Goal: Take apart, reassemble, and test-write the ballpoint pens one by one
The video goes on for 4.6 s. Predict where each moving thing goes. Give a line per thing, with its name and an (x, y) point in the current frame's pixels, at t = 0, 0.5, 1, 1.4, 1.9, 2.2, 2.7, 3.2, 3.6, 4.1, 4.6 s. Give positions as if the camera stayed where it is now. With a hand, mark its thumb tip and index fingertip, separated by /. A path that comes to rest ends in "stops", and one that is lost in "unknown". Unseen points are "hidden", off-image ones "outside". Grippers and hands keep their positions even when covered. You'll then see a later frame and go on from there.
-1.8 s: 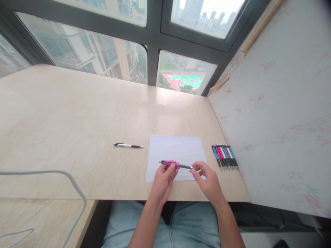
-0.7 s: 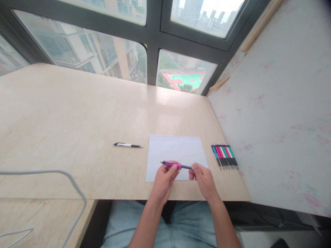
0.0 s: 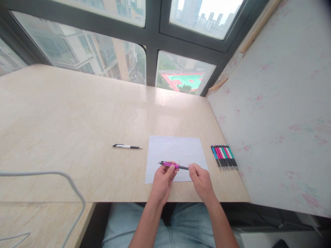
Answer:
purple ballpoint pen: (176, 166) (177, 167) (187, 168) (211, 168) (215, 169) (215, 170) (215, 170) (214, 170) (215, 170) (195, 154) (189, 146)
left hand: (175, 166)/(175, 164) (175, 166)/(175, 164) (190, 174)/(189, 173) (168, 166)/(170, 164) (163, 168)/(164, 166) (162, 168)/(164, 166) (163, 167)/(164, 166) (163, 168)/(164, 166) stops
right hand: (191, 166)/(194, 179) (188, 170)/(188, 178) (188, 169)/(182, 164) (222, 157)/(215, 165) (230, 160)/(223, 172) (230, 161)/(224, 173) (228, 161)/(222, 173) (227, 161)/(222, 173) (229, 161)/(223, 172) (198, 145)/(189, 152) (181, 140)/(182, 144)

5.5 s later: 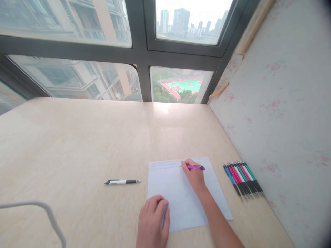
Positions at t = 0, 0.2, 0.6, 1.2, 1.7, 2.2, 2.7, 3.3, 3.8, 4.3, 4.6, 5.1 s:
purple ballpoint pen: (193, 167) (193, 168) (193, 167) (203, 165) (202, 173) (214, 189) (227, 183) (224, 183) (224, 184) (222, 183) (229, 179) (229, 178)
right hand: (183, 162)/(186, 171) (183, 162)/(186, 171) (184, 162)/(187, 171) (192, 159)/(191, 166) (197, 168)/(200, 159) (209, 184)/(217, 171) (228, 187)/(230, 179) (230, 191)/(224, 186) (227, 192)/(225, 186) (225, 192)/(224, 192) (231, 185)/(231, 185) (231, 183)/(231, 183)

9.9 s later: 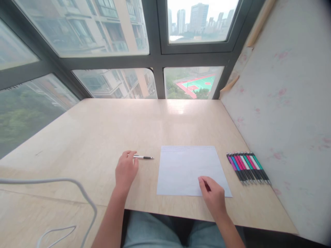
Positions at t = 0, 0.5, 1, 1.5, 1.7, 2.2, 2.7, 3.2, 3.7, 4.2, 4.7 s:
white ballpoint pen (barrel): (137, 156) (147, 157) (187, 181) (190, 179) (186, 180) (186, 179) (186, 178) (185, 179) (182, 181) (183, 180) (183, 178)
left hand: (136, 158)/(137, 153) (145, 161)/(144, 159) (183, 182)/(182, 179) (186, 180)/(187, 178) (180, 177)/(184, 177) (181, 178)/(184, 179) (181, 178)/(183, 177) stops
right hand: (201, 180)/(199, 182) (203, 178)/(201, 172) (202, 179)/(202, 184) (204, 176)/(195, 179) (200, 177)/(191, 180) (198, 179)/(195, 179) (199, 180)/(197, 180) (196, 182)/(196, 179) (194, 187)/(194, 179) (194, 186)/(194, 179) (194, 182)/(192, 175)

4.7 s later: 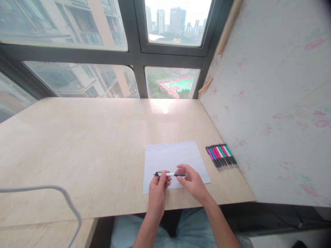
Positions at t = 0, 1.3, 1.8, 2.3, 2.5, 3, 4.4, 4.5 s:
white ballpoint pen (barrel): (169, 174) (165, 175) (165, 174) (162, 174) (158, 172) stops
black pen grip section with tip: hidden (182, 175) (189, 171) (197, 171) (193, 170) (188, 155) stops
thin pen ink refill: hidden hidden (176, 173) (175, 173) (168, 170) (168, 169) (171, 170) (172, 170)
left hand: (165, 173)/(168, 173) (163, 173)/(166, 173) (164, 174)/(167, 173) (163, 175)/(163, 174) (159, 175)/(158, 173) (157, 174)/(156, 173) (158, 172)/(159, 170) (158, 172)/(159, 170)
right hand: (179, 177)/(177, 170) (180, 177)/(179, 176) (187, 172)/(186, 170) (195, 172)/(194, 169) (192, 172)/(192, 168) (188, 156)/(189, 157) stops

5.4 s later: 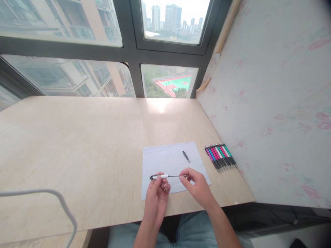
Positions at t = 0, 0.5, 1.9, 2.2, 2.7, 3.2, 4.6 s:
white ballpoint pen (barrel): (160, 176) (163, 179) (156, 177) (151, 177) (152, 177) (157, 177) (154, 179)
thin pen ink refill: (175, 176) (179, 181) (172, 178) (176, 180) (182, 160) (181, 159) (179, 159)
left hand: (161, 178)/(162, 175) (164, 179)/(164, 177) (157, 176)/(157, 175) (154, 176)/(154, 176) (155, 177)/(154, 175) (158, 177)/(160, 176) (157, 178)/(159, 178)
right hand: (182, 177)/(180, 179) (182, 182)/(181, 186) (177, 176)/(173, 176) (183, 181)/(181, 184) (184, 165)/(185, 168) (176, 178)/(172, 179) (178, 160)/(174, 158)

